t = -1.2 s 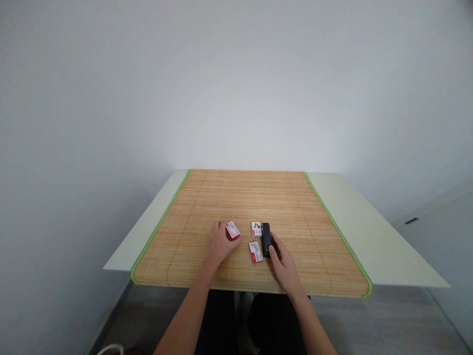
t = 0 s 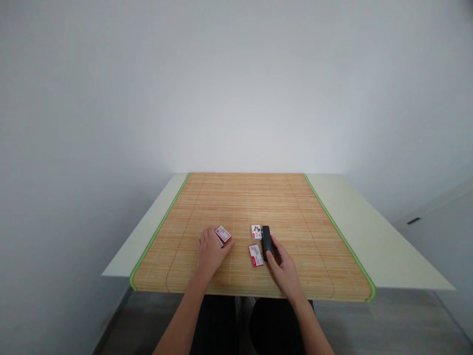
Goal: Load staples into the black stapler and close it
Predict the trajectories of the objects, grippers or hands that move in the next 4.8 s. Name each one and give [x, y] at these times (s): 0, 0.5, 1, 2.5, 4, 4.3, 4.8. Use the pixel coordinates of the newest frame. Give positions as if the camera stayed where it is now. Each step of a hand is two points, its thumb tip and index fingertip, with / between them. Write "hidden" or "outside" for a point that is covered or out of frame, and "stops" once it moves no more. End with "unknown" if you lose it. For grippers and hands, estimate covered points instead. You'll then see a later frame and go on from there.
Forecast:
black stapler: [266, 243] [267, 241] [265, 241] [253, 237] [264, 237] stops
small red and white staple box: [223, 234] [223, 223] hidden [223, 223] stops
small white box with black picture: [256, 232] [256, 232] [242, 219] [238, 218] stops
left hand: [230, 240]/[219, 230] [232, 232]/[232, 217] [248, 226]/[247, 214] [242, 243]/[244, 228] [251, 265]/[251, 252] [251, 265]/[250, 254] [247, 265]/[247, 254]
right hand: [270, 253]/[272, 237] [266, 253]/[271, 236] [266, 253]/[269, 244] [254, 233]/[252, 226] [266, 264]/[265, 259] [266, 263]/[264, 260] [266, 264]/[262, 254]

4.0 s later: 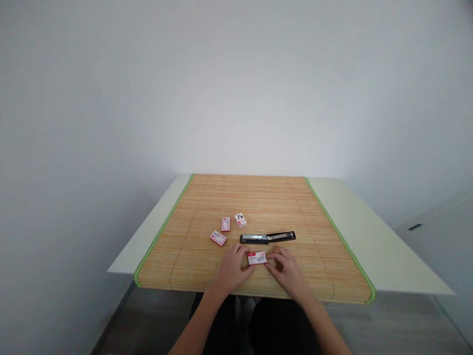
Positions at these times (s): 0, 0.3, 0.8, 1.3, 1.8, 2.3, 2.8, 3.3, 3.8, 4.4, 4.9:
left hand: [253, 265]/[253, 253] [253, 265]/[252, 255] [249, 265]/[249, 254] [241, 265]/[241, 255] [242, 251]/[242, 238] [244, 244]/[244, 237] [244, 244]/[244, 236] [241, 253]/[245, 243] [243, 265]/[243, 257] [240, 268]/[241, 254] [243, 265]/[244, 256]
right hand: [268, 264]/[266, 260] [267, 264]/[265, 261] [267, 265]/[264, 254] [272, 265]/[268, 255] [265, 249]/[262, 241] [255, 238]/[253, 241] [247, 233]/[248, 237] [252, 250]/[255, 255] [246, 259]/[247, 260] [259, 262]/[257, 251] [270, 264]/[265, 255]

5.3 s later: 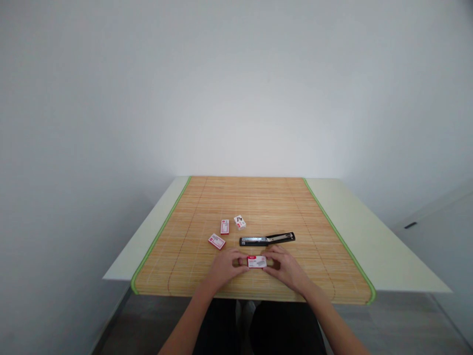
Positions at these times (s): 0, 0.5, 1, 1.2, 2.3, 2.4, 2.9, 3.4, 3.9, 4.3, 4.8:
black stapler: [266, 240] [266, 240] [259, 238] [251, 239] [254, 240] [255, 240] [254, 239] [247, 240] [217, 233] [214, 231] [232, 225]
larger red and white staple box: [256, 261] [256, 262] [256, 262] [256, 262] [256, 262] [256, 262] [256, 262] [256, 262] [256, 262] [256, 262] [237, 255]
small red and white staple box: [225, 227] [225, 227] [225, 227] [225, 227] [225, 223] [224, 223] [215, 224] [206, 226] [197, 227] stops
small red and white staple box: [217, 242] [217, 242] [217, 242] [217, 242] hidden hidden hidden hidden [201, 240] stops
small white box with black picture: [240, 222] [240, 222] [240, 222] [240, 222] [239, 221] [235, 219] [210, 218] [207, 219] stops
left hand: [249, 268]/[250, 259] [239, 250]/[240, 239] [242, 246]/[242, 240] [243, 247]/[242, 241] [242, 233]/[248, 223] [239, 230]/[244, 222] [212, 224]/[215, 217] [205, 223]/[207, 213] [201, 244]/[201, 233] [223, 266]/[227, 263] [233, 262]/[231, 257]
right hand: [265, 267]/[261, 258] [294, 252]/[297, 238] [275, 235]/[271, 226] [250, 243]/[246, 236] [270, 246]/[266, 237] [270, 246]/[266, 237] [270, 247]/[266, 238] [252, 250]/[252, 236] [211, 239]/[218, 229] [208, 237]/[214, 227] [229, 229]/[233, 218]

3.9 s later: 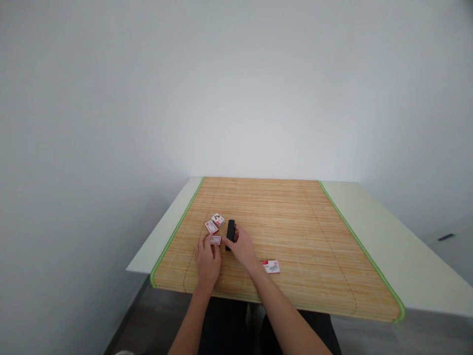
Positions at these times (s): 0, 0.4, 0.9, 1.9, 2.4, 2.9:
black stapler: [231, 234] [227, 231] [245, 226] [232, 231] [229, 231] [229, 232]
larger red and white staple box: [271, 266] [271, 266] [251, 257] [226, 232] [222, 232] [222, 232]
small red and white staple box: [215, 240] [213, 240] [213, 240] [214, 240] [210, 243] [207, 248]
left hand: [216, 244]/[215, 233] [237, 267]/[240, 264] [246, 264]/[245, 259] [221, 239]/[221, 238] [215, 243]/[212, 233] [211, 246]/[204, 240]
right hand: [225, 240]/[231, 229] [222, 237]/[228, 227] [242, 230]/[246, 220] [230, 233]/[231, 233] [225, 235]/[228, 233] [226, 235]/[228, 234]

